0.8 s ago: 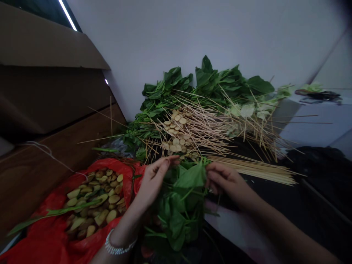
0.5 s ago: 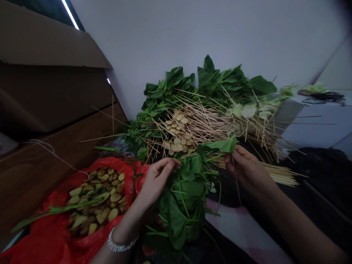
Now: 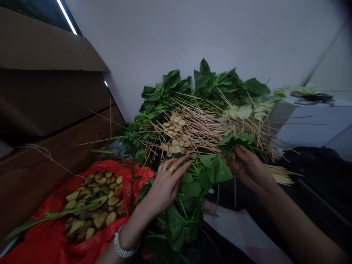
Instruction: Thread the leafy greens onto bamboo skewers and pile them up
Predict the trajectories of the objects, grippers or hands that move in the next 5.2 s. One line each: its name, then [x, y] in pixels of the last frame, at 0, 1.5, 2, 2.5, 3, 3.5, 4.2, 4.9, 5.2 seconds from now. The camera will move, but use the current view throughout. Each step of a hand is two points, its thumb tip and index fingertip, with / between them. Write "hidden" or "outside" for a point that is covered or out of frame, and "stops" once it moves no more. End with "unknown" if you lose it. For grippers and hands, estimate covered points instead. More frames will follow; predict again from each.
bamboo skewer: [235, 187] [194, 175] [192, 176] [191, 175] [191, 175] [192, 177] [204, 184] [226, 191] [237, 194]
bunch of leafy green stems: [235, 142] [190, 189] [184, 188] [184, 187] [184, 187] [184, 187] [188, 184] [206, 180] [214, 178]
left hand: [180, 176]/[192, 165] [175, 166]/[178, 161] [178, 168]/[179, 164] [178, 168]/[181, 165] [178, 168]/[180, 165] [179, 170]/[179, 167] [184, 174]/[186, 169] [188, 201]/[185, 192] [182, 188]/[189, 183]
right hand: [234, 147]/[233, 150] [208, 184]/[205, 188] [199, 183]/[198, 186] [198, 183]/[197, 186] [198, 183]/[196, 186] [197, 184]/[194, 186] [202, 178]/[200, 181] unknown

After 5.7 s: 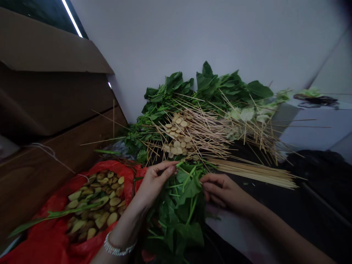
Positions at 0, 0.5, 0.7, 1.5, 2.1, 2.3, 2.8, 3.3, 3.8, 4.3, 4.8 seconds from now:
bamboo skewer: [196, 179] [196, 179] [196, 179] [196, 181] [197, 183] [197, 183] [197, 185] [244, 195] [241, 198] hidden hidden
bunch of leafy green stems: [189, 202] [187, 201] [187, 201] [185, 203] [185, 203] [184, 204] [184, 206] [254, 160] [260, 159] [234, 177] [210, 195]
left hand: [177, 167]/[179, 162] [180, 169]/[181, 164] [180, 170]/[181, 165] [181, 170]/[179, 165] [185, 174]/[181, 166] [185, 174]/[175, 158] [187, 179]/[182, 164] [168, 160]/[169, 160] [189, 181]/[190, 179] [182, 180]/[186, 178] [167, 161]/[166, 156]
right hand: [202, 184]/[198, 188] [201, 184]/[197, 186] [200, 184]/[197, 187] [198, 185]/[195, 186] [197, 186]/[195, 188] [197, 186]/[195, 189] [197, 188]/[196, 194] [237, 150]/[235, 161] [228, 156]/[223, 159] unknown

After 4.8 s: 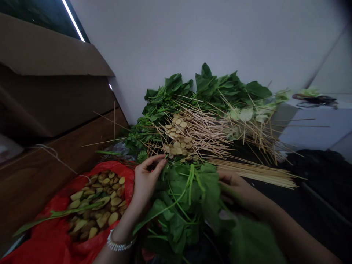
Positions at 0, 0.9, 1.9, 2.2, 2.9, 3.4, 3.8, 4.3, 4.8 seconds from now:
bunch of leafy green stems: [209, 194] [184, 205] [184, 206] stops
left hand: [167, 161]/[166, 156] [184, 175]/[186, 167] [183, 174]/[180, 168] [182, 175]/[181, 169] [181, 170]/[179, 167] [183, 171]/[180, 171] [182, 171]/[180, 171] [184, 172]/[180, 173] [183, 173]/[181, 175]
right hand: [210, 183]/[209, 190] [200, 184]/[196, 186] [199, 185]/[194, 187] stops

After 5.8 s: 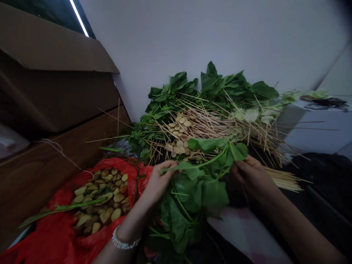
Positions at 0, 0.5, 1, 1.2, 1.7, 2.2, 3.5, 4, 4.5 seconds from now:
bamboo skewer: [245, 192] hidden hidden hidden [206, 184] [206, 184] [201, 185] [199, 180] [203, 171]
bunch of leafy green stems: [212, 167] [205, 180] [197, 192] [194, 198] [185, 205] [185, 205] [184, 208] [181, 205] [171, 191]
left hand: [177, 161]/[182, 168] [193, 191]/[190, 189] [185, 176]/[186, 174] [181, 167]/[181, 160] [185, 171]/[185, 169] [187, 173]/[185, 171] [190, 178]/[191, 179] [184, 172]/[181, 179] [159, 153]/[167, 163]

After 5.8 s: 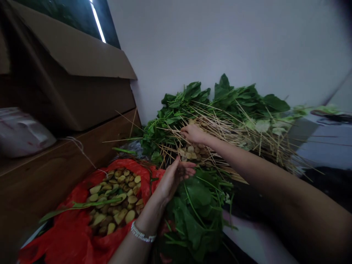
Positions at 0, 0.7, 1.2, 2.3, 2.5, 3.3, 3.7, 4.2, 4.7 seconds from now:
bamboo skewer: hidden hidden hidden [247, 182] [244, 182] [211, 174] [211, 179] [215, 189] [218, 183]
single leafy green stem: hidden hidden hidden hidden [194, 203] [194, 183] [196, 184] [199, 176] [198, 179]
left hand: [180, 155]/[195, 166] [202, 172]/[204, 175] [203, 173]/[203, 173] [199, 180]/[194, 189] [193, 188]/[182, 192] [194, 169]/[195, 161] [192, 167]/[192, 161] [192, 163]/[185, 156] [207, 183]/[215, 177]
right hand: [182, 132]/[181, 136] [251, 180]/[249, 183] [256, 181]/[255, 183] [256, 186]/[255, 189] [255, 183]/[254, 186] [217, 179]/[209, 174] [215, 183]/[207, 181] [212, 190]/[212, 197] [213, 185]/[212, 190]

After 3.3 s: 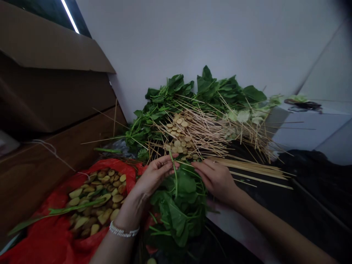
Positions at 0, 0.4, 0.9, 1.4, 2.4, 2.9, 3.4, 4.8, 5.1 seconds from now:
bamboo skewer: [193, 166] [192, 171] [196, 180] [199, 174] [196, 172] [198, 174] [198, 176] [215, 189] [215, 191]
single leafy green stem: [175, 176] [178, 177] [181, 169] [179, 173] [174, 181] [176, 182] [176, 183] [199, 164] [204, 164]
left hand: [174, 163]/[178, 155] [173, 161]/[174, 155] [173, 158]/[168, 151] [188, 175]/[196, 168] [182, 166]/[178, 162] [185, 168]/[181, 165] [184, 168]/[182, 166] [189, 173]/[194, 169] [198, 185]/[194, 190]
right hand: [197, 170]/[191, 166] [196, 174]/[189, 173] [193, 181]/[193, 188] [194, 176]/[193, 181] [200, 176]/[190, 169] [198, 178]/[188, 170] [197, 178]/[187, 174] [205, 176]/[205, 181] [208, 162]/[214, 172]

